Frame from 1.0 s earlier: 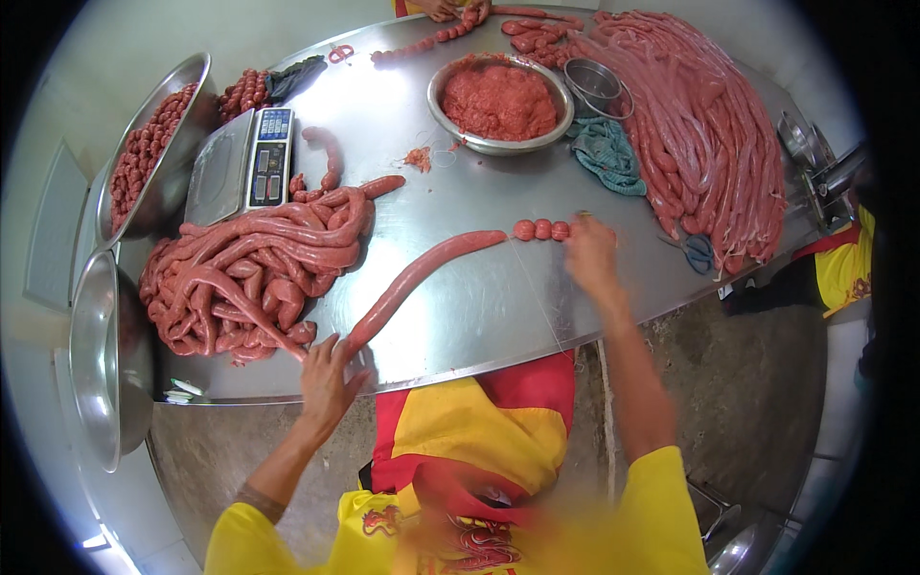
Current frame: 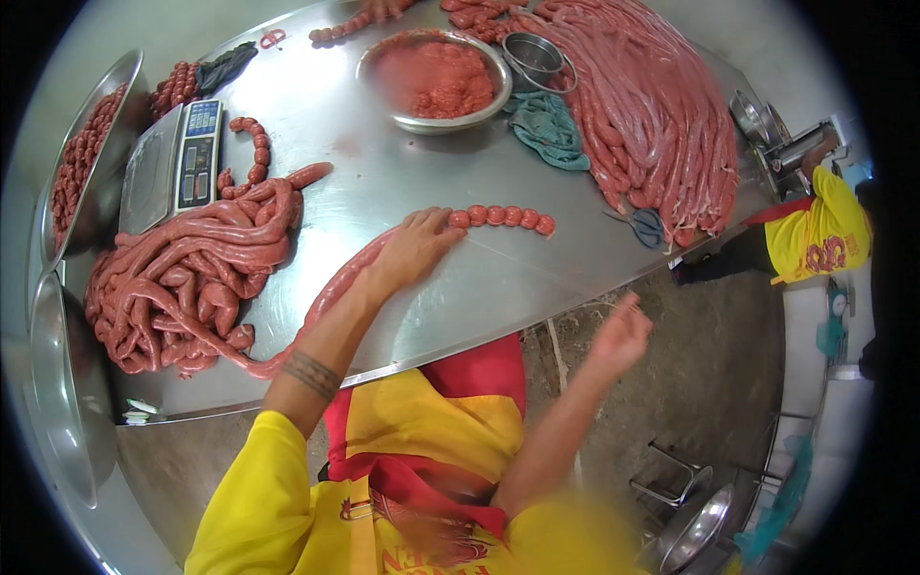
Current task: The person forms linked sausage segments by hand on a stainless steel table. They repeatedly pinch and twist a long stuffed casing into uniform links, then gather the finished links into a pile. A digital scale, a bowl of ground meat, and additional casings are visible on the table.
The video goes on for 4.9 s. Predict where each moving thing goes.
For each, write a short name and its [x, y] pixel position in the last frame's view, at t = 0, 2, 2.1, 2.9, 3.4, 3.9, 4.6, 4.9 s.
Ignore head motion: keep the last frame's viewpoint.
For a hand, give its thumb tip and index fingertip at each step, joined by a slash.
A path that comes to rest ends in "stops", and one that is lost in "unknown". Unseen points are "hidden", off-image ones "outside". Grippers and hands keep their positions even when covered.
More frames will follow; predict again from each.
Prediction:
long stuffed sausage casing: [319, 308] [201, 337] [201, 336] [214, 344] [219, 346] [253, 364] [266, 369] [231, 352]
thin white string: [582, 292] [579, 399] [567, 431] [540, 389] [535, 411] [514, 378] [477, 319] [492, 299]
left hand: [442, 246]/[458, 232] [421, 225]/[425, 224] [422, 224]/[425, 223] [425, 226]/[432, 223] [416, 234]/[435, 228] [428, 246]/[441, 233] [412, 234]/[402, 227] [411, 253]/[425, 250]
right hand: [611, 304]/[617, 300] [600, 441]/[595, 439] [600, 445]/[595, 444] [575, 446]/[570, 446] [559, 470]/[553, 470] [701, 398]/[717, 386] [537, 404]/[533, 392] [605, 502]/[598, 501]

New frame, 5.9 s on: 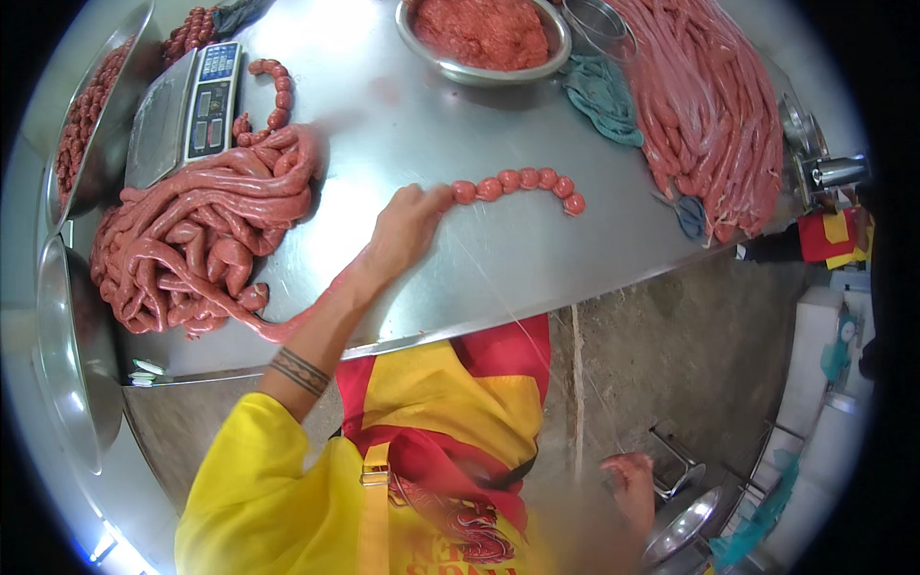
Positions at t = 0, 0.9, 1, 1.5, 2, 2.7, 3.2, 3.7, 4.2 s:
chain of round sausage links: [510, 181] [493, 190] [493, 190] [490, 196] [492, 191] [490, 184] [478, 188] [436, 252] [456, 245]
long stuffed sausage casing: [276, 332] [281, 331] [282, 331] [271, 331] [268, 327] [252, 317] [279, 320] [261, 318] [266, 322]
thin white string: [535, 345] [503, 322] [527, 311] [612, 268] [524, 258] [596, 432] [598, 334] [583, 200] [536, 365]
left hand: [439, 218]/[442, 207] [413, 220]/[405, 212] [414, 221]/[409, 210] [400, 263]/[425, 229] [406, 223]/[420, 211] [409, 220]/[416, 216] [390, 228]/[378, 183] [364, 238]/[360, 196] [403, 234]/[393, 207]
right hand: [618, 473]/[612, 466] [578, 425]/[577, 399] [628, 463]/[615, 457] [692, 257]/[689, 240] [575, 252]/[594, 226] [616, 460]/[614, 459] [534, 183]/[534, 178] [591, 211]/[608, 180] [624, 416]/[629, 413]

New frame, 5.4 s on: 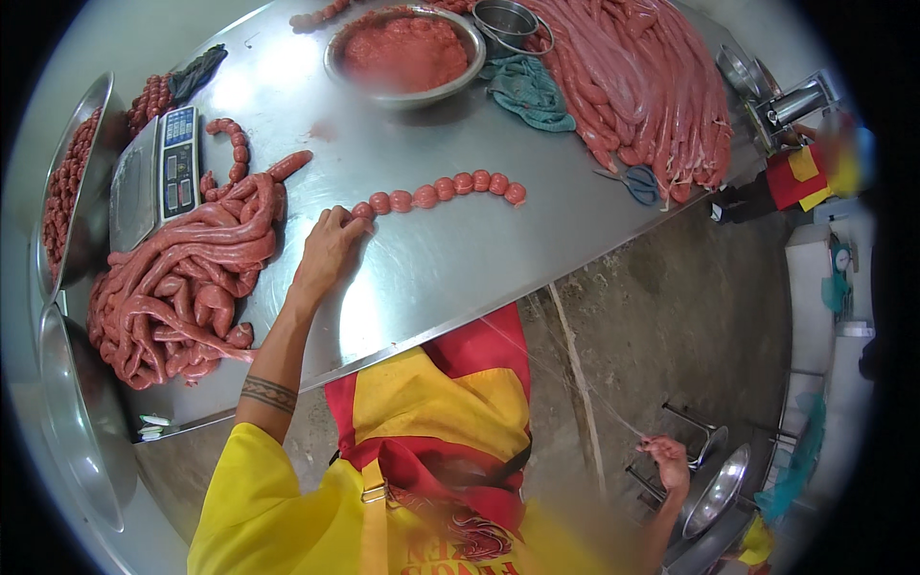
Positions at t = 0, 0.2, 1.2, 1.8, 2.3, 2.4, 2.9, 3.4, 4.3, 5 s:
chain of round sausage links: [433, 193] [433, 193] [424, 201] [428, 205] [426, 205] [426, 205] [421, 206] [420, 210] [416, 209] [401, 218]
long stuffed sausage casing: [237, 352] [238, 353] [267, 356] [255, 356] [257, 356] [259, 355] [255, 356] [267, 356] [254, 354] [258, 351]
thin white string: [607, 407] [567, 378] [451, 323] [569, 401] [623, 337] [605, 351] [593, 258] [467, 333] [444, 297] [370, 315]
left hand: [363, 233]/[368, 231] [357, 239]/[368, 232] [345, 240]/[338, 246] [356, 268]/[367, 259] [350, 260]/[354, 253] [351, 258]/[355, 251] [342, 276]/[333, 237] [336, 258]/[325, 261] [341, 288]/[353, 271] [317, 267]/[310, 272]
right hand: [652, 444]/[648, 446] [641, 451]/[637, 448] [512, 380]/[512, 340] [625, 451]/[624, 450] [666, 358]/[661, 357] [676, 388]/[672, 384] [641, 236]/[639, 234] [529, 389]/[525, 360] [659, 383]/[662, 373] [437, 407]/[429, 346]

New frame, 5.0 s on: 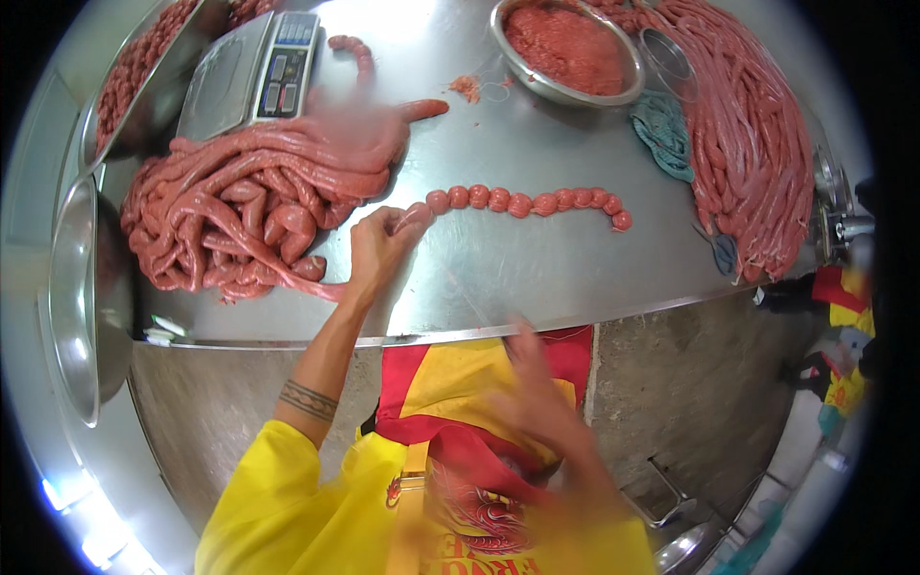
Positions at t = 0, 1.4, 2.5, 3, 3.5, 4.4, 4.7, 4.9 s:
chain of round sausage links: [522, 206] [549, 189] [549, 197] [547, 197] [549, 202] [546, 203] [533, 207] [547, 207]
long stuffed sausage casing: [323, 290] [329, 240] [352, 240] [349, 239] [349, 242] stops
thin white string: [463, 290] [631, 409] hidden [640, 388] [603, 251] hidden hidden hidden
left hand: [420, 223]/[406, 225] [443, 202]/[435, 206] [449, 218]/[438, 223] [442, 201]/[434, 205] [443, 228]/[433, 232] [439, 238]/[435, 227] [445, 232]/[432, 203] [453, 245]/[445, 213]
right hand: [499, 402]/[513, 341] [645, 458]/[640, 455] [568, 218]/[571, 192] [646, 466]/[643, 460] [638, 230]/[641, 217] [713, 370]/[719, 357] [550, 213]/[553, 201] [453, 343]/[450, 298]

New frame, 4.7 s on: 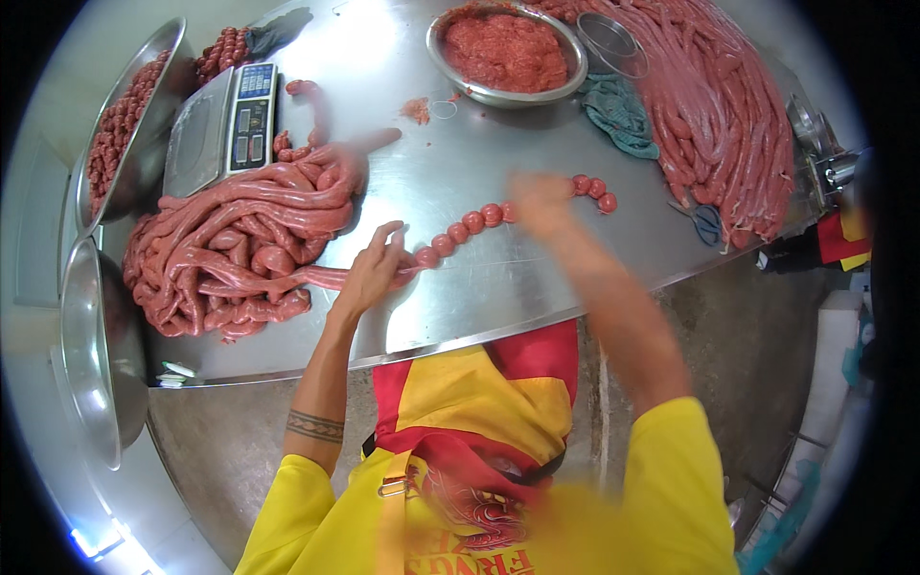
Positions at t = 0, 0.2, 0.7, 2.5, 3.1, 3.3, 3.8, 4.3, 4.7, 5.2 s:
chain of round sausage links: [496, 214] [510, 212] [504, 205] [503, 224] [494, 215] [499, 213] [501, 222] [489, 232] [481, 244] [493, 237]
long stuffed sausage casing: [325, 277] [329, 278] [319, 278] [324, 289] [331, 286] [330, 286] [316, 283] [314, 287] [313, 293] [333, 327]
thin white string: hidden hidden [589, 381] hidden [602, 350] [641, 320] hidden hidden hidden hidden
blue-handled scissors: [701, 221] [701, 221] [701, 221] [701, 221] [701, 221] [701, 221] [677, 253] [444, 361] [415, 338] [694, 239]
left hand: [413, 252]/[400, 226] [424, 263]/[414, 234] [428, 248]/[435, 231] [416, 264]/[408, 248] [416, 262]/[404, 230] [398, 261]/[387, 237] [392, 292]/[380, 284] [383, 303]/[379, 301] [376, 316]/[371, 317] [478, 265]/[463, 227]
right hand: [518, 216]/[520, 204] [437, 356]/[427, 314] [669, 428]/[675, 416] [477, 382]/[468, 334] [684, 347]/[680, 346] [719, 256]/[722, 245] [684, 279]/[693, 258] [461, 348]/[453, 393] [439, 336]/[442, 364] [694, 253]/[710, 240]

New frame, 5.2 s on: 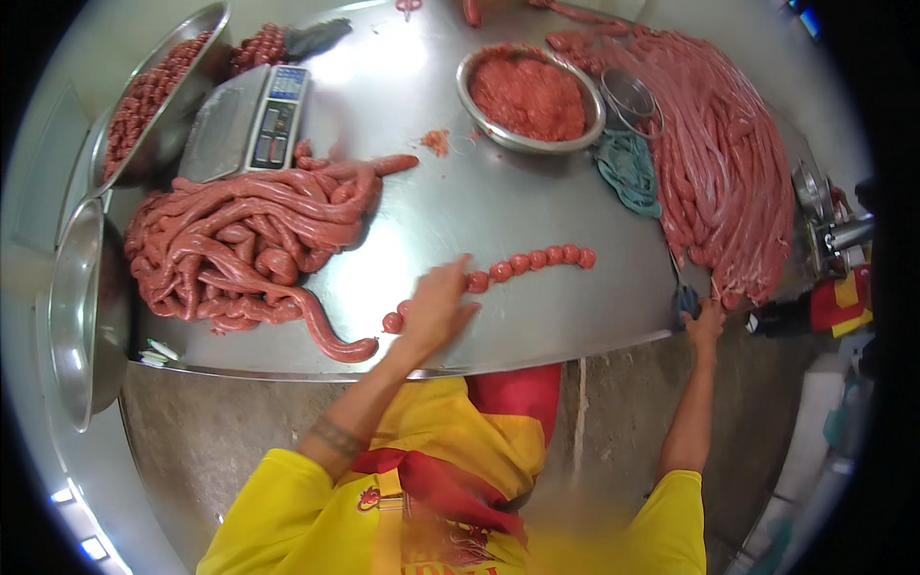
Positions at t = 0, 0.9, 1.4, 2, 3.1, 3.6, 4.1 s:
long stuffed sausage casing: [325, 338] [325, 329] [325, 324] [442, 240] [417, 250] [419, 249] [398, 262]
thin white string: hidden hidden hidden [505, 380] [571, 329] [522, 333] [578, 333]
left hand: [474, 300]/[465, 261] [277, 263]/[282, 220] [453, 340]/[445, 321] [510, 337]/[534, 325] [516, 301]/[511, 302] [526, 307]/[519, 303] [518, 304]/[511, 300]
right hand: [684, 312]/[701, 300] [366, 344]/[368, 324] [537, 355]/[547, 332] [514, 417]/[509, 401] [613, 350]/[606, 351] [540, 354]/[534, 347] [609, 349]/[608, 348]

